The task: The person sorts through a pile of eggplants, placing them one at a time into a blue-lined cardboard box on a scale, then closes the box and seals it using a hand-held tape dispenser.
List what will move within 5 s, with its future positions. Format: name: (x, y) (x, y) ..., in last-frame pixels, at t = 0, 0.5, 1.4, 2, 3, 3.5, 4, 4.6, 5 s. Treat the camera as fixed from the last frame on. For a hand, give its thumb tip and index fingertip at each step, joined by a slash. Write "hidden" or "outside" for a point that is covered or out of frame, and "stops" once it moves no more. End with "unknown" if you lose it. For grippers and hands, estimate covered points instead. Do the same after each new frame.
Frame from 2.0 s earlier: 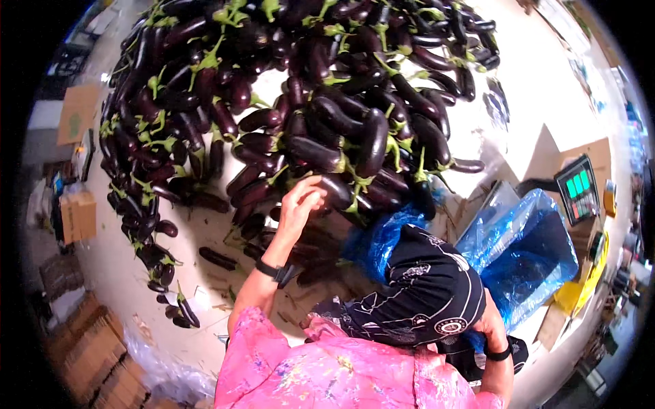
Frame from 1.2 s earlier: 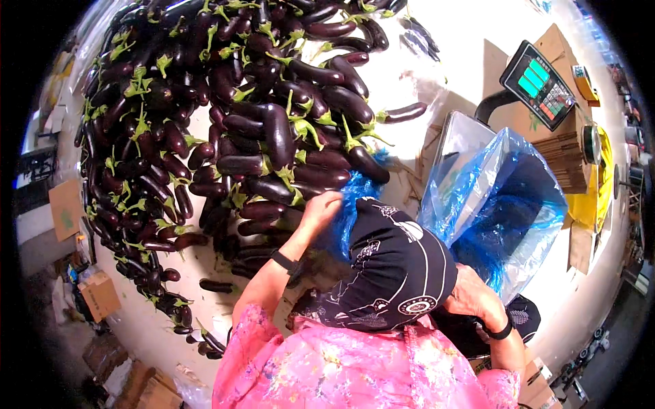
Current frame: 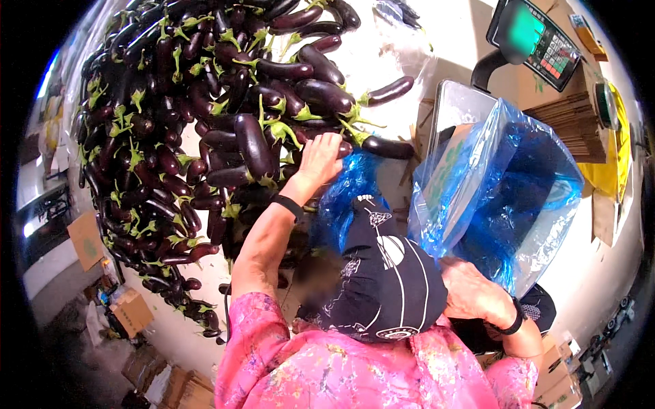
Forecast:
plump reddish-purple eggplant: (334, 147) (291, 126) hidden hidden hidden hidden hidden hidden hidden
slender dark eggplant: (387, 147) (387, 147) (387, 147) (378, 147) (485, 192) hidden hidden hidden hidden
thick dark purple eggplant: (325, 96) (325, 96) (325, 96) (325, 96) (325, 96) (325, 96) (317, 95) (425, 90) (499, 200)
left hand: (338, 160)/(338, 140) (267, 107)/(277, 89) (329, 179)/(334, 165) (356, 158)/(348, 140) (447, 193)/(454, 165) (377, 159)/(373, 145) (333, 115)/(350, 95) (398, 142)/(418, 118) (415, 150)/(424, 135)
right hand: (430, 308)/(443, 293) (439, 298)/(445, 288) (435, 306)/(445, 290) (439, 314)/(435, 298) (481, 189)/(470, 188) (451, 172)/(444, 166) (466, 193)/(469, 192) (539, 163)/(502, 152) (501, 179)/(493, 180)

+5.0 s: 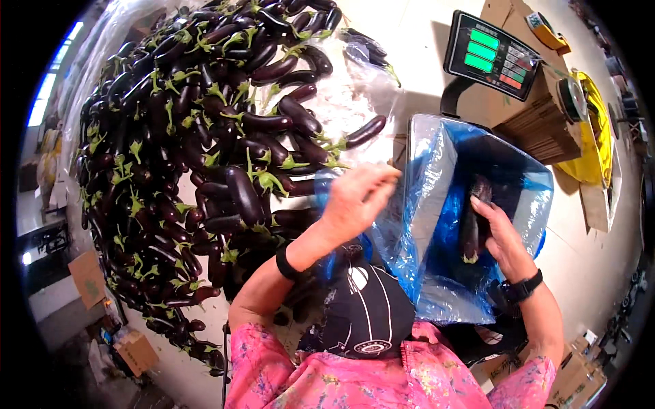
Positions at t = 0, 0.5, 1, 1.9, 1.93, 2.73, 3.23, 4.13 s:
thick dark purple eggplant: (475, 217) hidden hidden (446, 206) (445, 206) hidden hidden hidden
glossy purple eggplant: (300, 115) (300, 115) (299, 114) (330, 127) (335, 127) (478, 234) (457, 233) (431, 239)
left hand: (385, 185)/(391, 172) (315, 137)/(322, 125) (304, 147)/(319, 132) (287, 144)/(287, 110) (290, 147)/(290, 109) (487, 211)/(474, 176) (470, 205)/(460, 179) (289, 80)/(288, 70)
right hand: (474, 196)/(469, 198) (455, 190)/(458, 199) (452, 186)/(453, 195) (448, 189)/(455, 198) (447, 190)/(455, 197) (535, 239)/(526, 221) (573, 223)/(557, 203) (513, 233)/(502, 224)

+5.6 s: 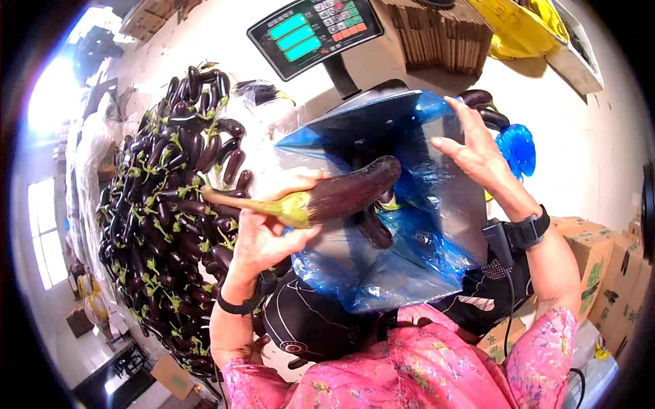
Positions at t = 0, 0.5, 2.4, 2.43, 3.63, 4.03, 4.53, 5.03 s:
long purple eggplant with long stem: (348, 192) (409, 179) hidden hidden hidden hidden hidden hidden
large dark purple eggplant: (227, 266) (227, 266) (279, 278) (287, 278) (409, 210) (414, 220) (382, 226) (382, 226)
dark eggplant with long curved stem: hidden hidden hidden hidden (224, 262) (224, 262) (226, 257) (237, 240)
left hand: (317, 230)/(314, 185) (407, 195)/(409, 187) (312, 221)/(321, 196) (313, 216)/(312, 184) (301, 273)/(297, 268) (245, 273)/(236, 266) (237, 258)/(226, 247) (184, 252)/(187, 205)
right hand: (436, 143)/(446, 99) (438, 138)/(442, 102) (333, 186)/(320, 174) (345, 192)/(331, 171) (420, 210)/(416, 186) (419, 211)/(422, 190) (411, 177)/(422, 170) (398, 146)/(399, 132)

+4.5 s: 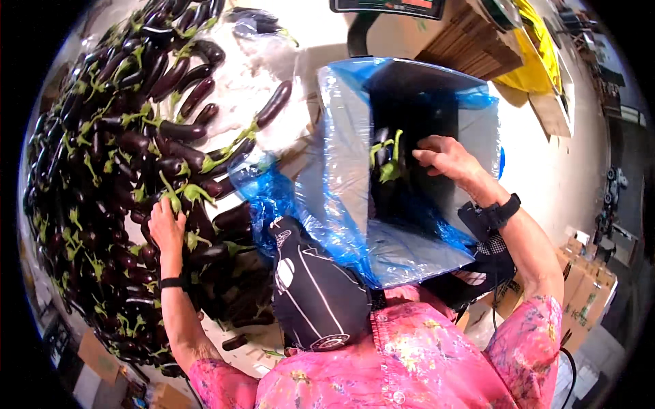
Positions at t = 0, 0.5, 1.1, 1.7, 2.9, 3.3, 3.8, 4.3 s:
dark eggplant with long curved stem: (164, 213) (239, 178) (417, 151) (411, 150) (379, 190) (389, 182) hidden hidden
left hand: (177, 215)/(165, 199) (152, 186)/(165, 112) (425, 135)/(421, 92) (400, 125)/(412, 117) (245, 168)/(247, 152) (222, 205)/(225, 196) (248, 223)/(247, 215) (191, 246)/(188, 241)
right hand: (414, 153)/(418, 150) (451, 121)/(437, 108) (382, 196)/(400, 162) (459, 125)/(470, 90) (374, 186)/(386, 170) (382, 166)/(386, 157) (393, 166)/(398, 149) (411, 158)/(414, 149)

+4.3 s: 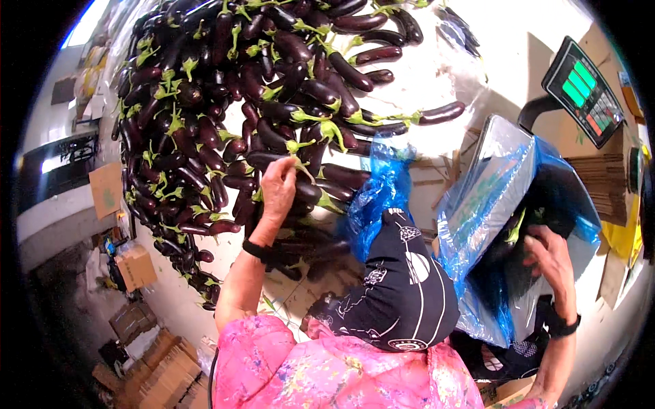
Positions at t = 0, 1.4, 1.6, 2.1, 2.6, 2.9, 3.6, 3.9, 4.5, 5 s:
dark eggplant with long curved stem: hidden (509, 257) (497, 248) (499, 253) (499, 253) (499, 253) (499, 253) (499, 253) hidden hidden
thick dark eggplant with green cap: (268, 162) (562, 272) (552, 281) (486, 245) (486, 246) (486, 246) (486, 246) (486, 246) hidden hidden
left hand: (292, 169)/(293, 162) (566, 141)/(564, 128) (557, 222)/(556, 218) (501, 206)/(498, 199) (496, 205)/(483, 197) (481, 207)/(483, 197) (489, 218)/(508, 208) (495, 222)/(505, 213) (342, 165)/(347, 157) (346, 214)/(349, 209)
right hand: (527, 240)/(529, 234) (484, 278)/(481, 259) (482, 272)/(480, 256) (489, 254)/(488, 238) (488, 256)/(488, 238) (488, 259)/(489, 241) (485, 262)/(488, 242) (489, 260)/(490, 241) (482, 231)/(493, 229) (491, 220)/(504, 204)

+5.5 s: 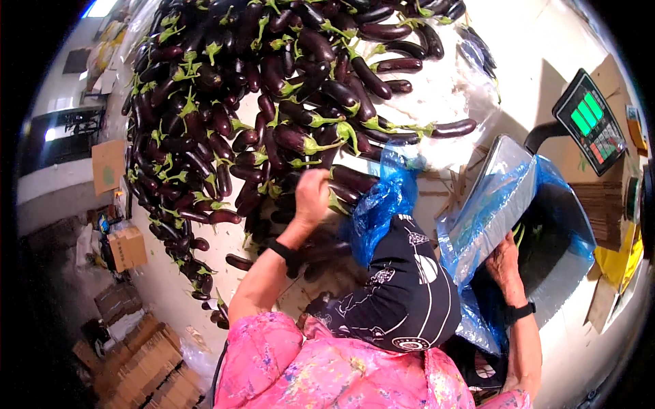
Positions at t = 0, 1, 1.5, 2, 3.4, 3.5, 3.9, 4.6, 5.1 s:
purple eggplant with green stem: (293, 140) (316, 109) (331, 91) (385, 153) (445, 178) (445, 178) (445, 178) (445, 178) hidden
long curved near-black eggplant: (311, 84) (311, 84) (311, 84) (311, 84) (393, 57) (431, 73) (596, 271) (524, 237) hidden
curved purple eggplant: (370, 79) (370, 79) (370, 79) (370, 79) hidden hidden hidden (429, 63) (586, 260)
left hand: (326, 184)/(327, 171) (338, 112)/(358, 91) (320, 100)/(324, 80) (353, 148)/(348, 136) (416, 104)/(394, 86) (440, 120)/(418, 97) (445, 92)/(451, 76) (436, 85)/(425, 53) (530, 167)/(537, 130)
right hand: (487, 240)/(488, 226) (491, 233)/(487, 224) (483, 260)/(493, 244) (489, 259)/(494, 251) (520, 239)/(521, 223) (524, 236)/(524, 213) (608, 292)/(590, 262) (519, 231)/(531, 217) (550, 269)/(591, 239)

